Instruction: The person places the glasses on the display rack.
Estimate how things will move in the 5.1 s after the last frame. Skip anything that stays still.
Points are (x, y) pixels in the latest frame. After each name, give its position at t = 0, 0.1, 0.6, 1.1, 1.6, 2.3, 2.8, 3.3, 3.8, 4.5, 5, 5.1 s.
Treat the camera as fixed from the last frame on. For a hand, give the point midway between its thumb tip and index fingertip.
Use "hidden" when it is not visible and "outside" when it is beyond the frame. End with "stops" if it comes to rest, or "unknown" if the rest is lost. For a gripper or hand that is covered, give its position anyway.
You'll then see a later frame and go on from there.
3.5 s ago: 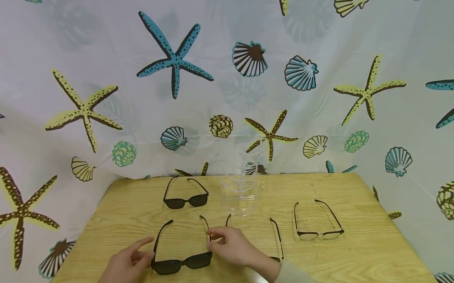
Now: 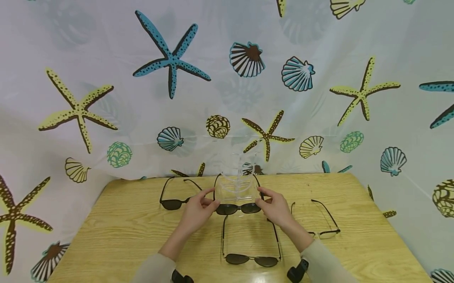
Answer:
thick-framed black sunglasses: (239, 208) (239, 206) (238, 199) (238, 194) stops
left hand: (208, 189) (208, 188) (207, 184) (209, 181) (209, 181) (209, 181) (207, 182) (202, 189) (212, 210) (214, 227) (216, 234) (216, 235)
right hand: (241, 188) (241, 187) (241, 182) (241, 179) (241, 180) (241, 180) (244, 179) (252, 183) (255, 204) (260, 228) (259, 237) (258, 238)

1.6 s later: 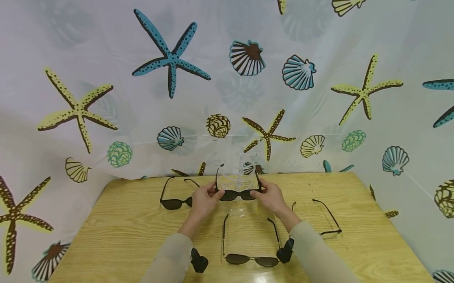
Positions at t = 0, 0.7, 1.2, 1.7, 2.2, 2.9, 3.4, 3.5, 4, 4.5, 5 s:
metal aviator sunglasses: (252, 258) (252, 258) (252, 258) (252, 258) (252, 258) (252, 258) (252, 258) (252, 258) (253, 258) (253, 259) (252, 249)
left hand: (209, 181) (209, 181) (207, 181) (202, 188) (212, 209) (214, 227) (216, 234) (216, 235) (217, 237) (216, 237) (214, 228)
right hand: (241, 180) (241, 180) (244, 179) (253, 183) (256, 204) (261, 228) (259, 237) (259, 238) (259, 238) (259, 237) (260, 224)

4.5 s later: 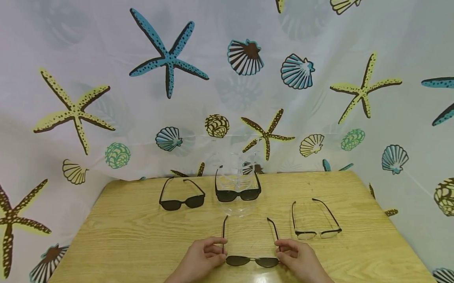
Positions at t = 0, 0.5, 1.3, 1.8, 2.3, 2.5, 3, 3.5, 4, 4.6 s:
metal aviator sunglasses: (253, 259) (252, 249) (245, 217) (244, 203) (241, 193) (240, 192) (239, 187) stops
left hand: (215, 238) (214, 228) (208, 202) (207, 188) (207, 182) (208, 181) (206, 176) (206, 173) stops
right hand: (258, 238) (259, 224) (254, 196) (251, 185) (248, 178) (248, 176) (245, 173) (244, 171) stops

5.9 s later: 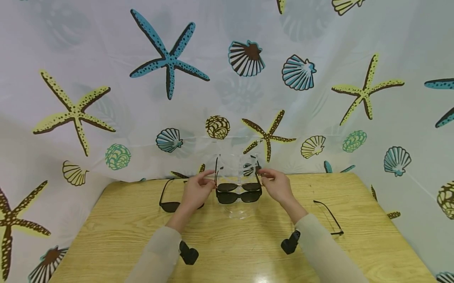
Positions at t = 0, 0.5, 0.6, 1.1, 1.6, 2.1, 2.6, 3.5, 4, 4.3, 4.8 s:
clear-lens half-rim eyeglasses: (320, 235) (320, 235) (320, 235) (320, 235) (320, 235) (320, 235) (320, 235) (312, 229) (304, 224) (297, 220) (284, 214)
left hand: (205, 173) (201, 179) (202, 183) (237, 209) (263, 217) (275, 217) (281, 219) (274, 215) (266, 208) (260, 205) (246, 203)
right hand: (246, 170) (264, 174) (269, 177) (291, 199) (313, 210) (319, 212) (315, 215) (308, 210) (300, 203) (295, 199) (283, 193)

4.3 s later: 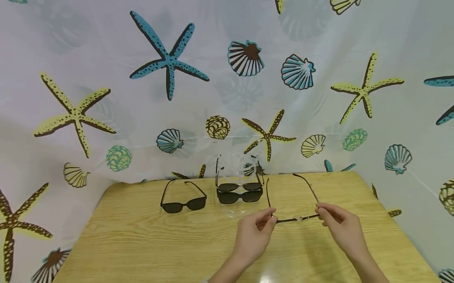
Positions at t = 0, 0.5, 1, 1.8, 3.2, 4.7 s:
clear-lens half-rim eyeglasses: (299, 219) (285, 214) (269, 208) (247, 189) (241, 174) (241, 174)
left hand: (261, 205) (247, 202) (232, 198) (214, 179) (210, 165) (209, 165)
right hand: (295, 198) (283, 193) (270, 188) (252, 172) (246, 162) (245, 163)

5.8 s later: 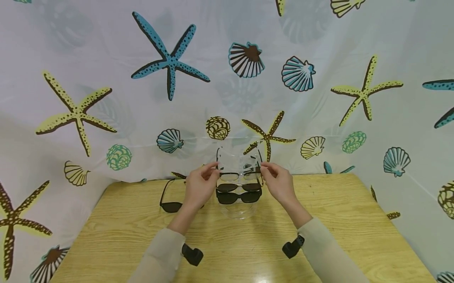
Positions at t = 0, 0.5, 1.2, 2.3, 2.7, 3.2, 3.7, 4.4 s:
slim-framed black sunglasses: (183, 204) (183, 204) (183, 204) (183, 204) (183, 204) (183, 205) (176, 206) (173, 198)
left hand: (208, 164) (197, 169) (166, 185) (151, 195) (154, 193) (155, 194) (149, 196) (143, 188)
right hand: (246, 163) (248, 169) (213, 196) (193, 193) (192, 193) (191, 193) (187, 192) (187, 182)

